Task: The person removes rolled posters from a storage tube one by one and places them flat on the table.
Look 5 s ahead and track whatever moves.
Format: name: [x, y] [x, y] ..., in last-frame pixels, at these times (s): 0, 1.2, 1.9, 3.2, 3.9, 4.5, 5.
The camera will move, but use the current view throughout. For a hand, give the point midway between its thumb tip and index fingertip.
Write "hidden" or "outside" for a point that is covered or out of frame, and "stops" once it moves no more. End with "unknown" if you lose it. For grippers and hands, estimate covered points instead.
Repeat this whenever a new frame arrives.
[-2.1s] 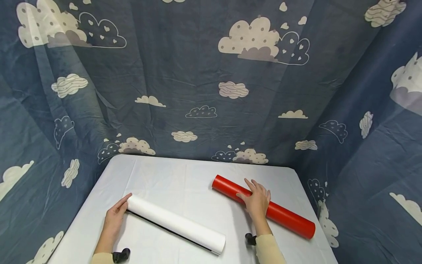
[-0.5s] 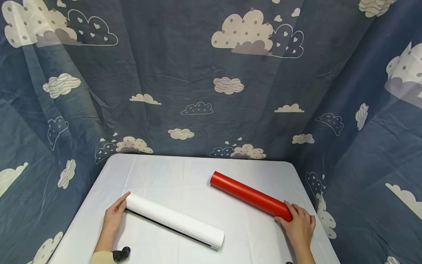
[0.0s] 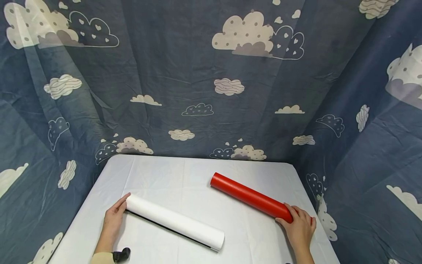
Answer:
red storage tube: [262, 202] [262, 199] [257, 193] [246, 181] [235, 173] [221, 169] [214, 166]
right hand: [286, 210] [286, 206] [282, 199] [271, 184] [260, 175] [246, 168] [240, 165]

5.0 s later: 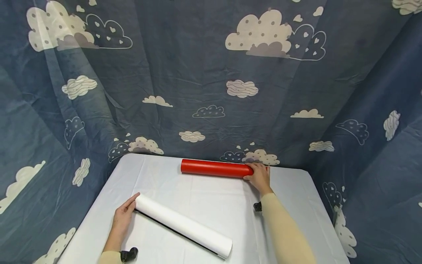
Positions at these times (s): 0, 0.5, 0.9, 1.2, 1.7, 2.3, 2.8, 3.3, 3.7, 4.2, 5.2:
left hand: [144, 195] [144, 195] [145, 195] [145, 195] [145, 195] [144, 195] [144, 195] [144, 195] [144, 195] [161, 196] [182, 216]
right hand: [251, 170] [247, 167] [247, 167] [247, 167] [247, 165] [242, 166] [228, 195] [205, 235] [208, 239] [208, 239] [215, 232]

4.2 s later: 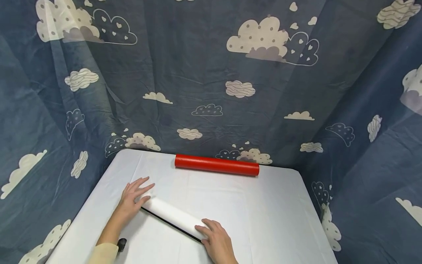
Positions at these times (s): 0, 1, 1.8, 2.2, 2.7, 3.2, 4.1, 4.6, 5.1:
racing poster with white back: [179, 219] [180, 218] [192, 221] [204, 217] [213, 215] [214, 214] stops
left hand: [159, 190] [179, 210] [199, 215] [210, 214] [216, 212] [218, 210] [228, 221] [223, 218] [227, 221]
right hand: [205, 232] [211, 226] [218, 204] [222, 205] [227, 208] [227, 209] [226, 212] [228, 211] [232, 212]

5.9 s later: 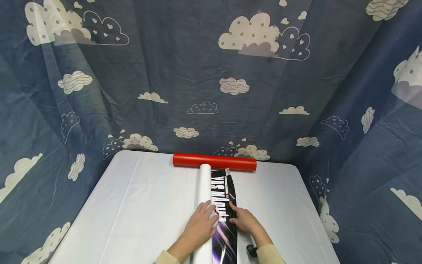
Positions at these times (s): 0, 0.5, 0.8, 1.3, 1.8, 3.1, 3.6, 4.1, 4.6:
left hand: [224, 220] [228, 225] [226, 222] [226, 220] [222, 219] [220, 211] [216, 212] [215, 214] [212, 209]
right hand: [235, 209] [237, 210] [239, 210] [242, 210] [244, 211] [252, 210] [253, 209] [256, 210] [258, 210]

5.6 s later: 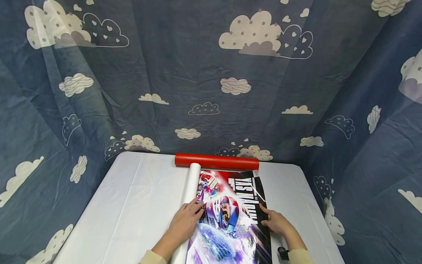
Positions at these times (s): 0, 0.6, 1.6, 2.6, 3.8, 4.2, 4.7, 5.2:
racing poster with white back: [224, 216] [223, 216] [220, 217] [218, 217] [217, 217] [215, 213] stops
left hand: [206, 213] [199, 213] [191, 215] [180, 215] [162, 199] [155, 197] [149, 194] [148, 192]
right hand: [266, 212] [269, 212] [275, 212] [281, 212] [286, 213] [292, 213] [297, 212] [298, 209]

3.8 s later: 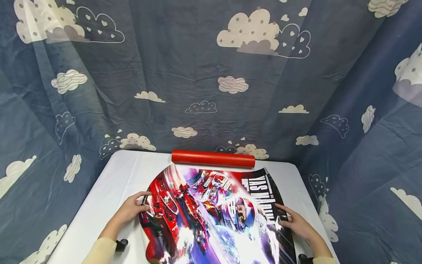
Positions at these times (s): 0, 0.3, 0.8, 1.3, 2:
left hand: [158, 198] [151, 196] [145, 193] [145, 191] unknown
right hand: [282, 211] [288, 211] [293, 210] [294, 208] unknown

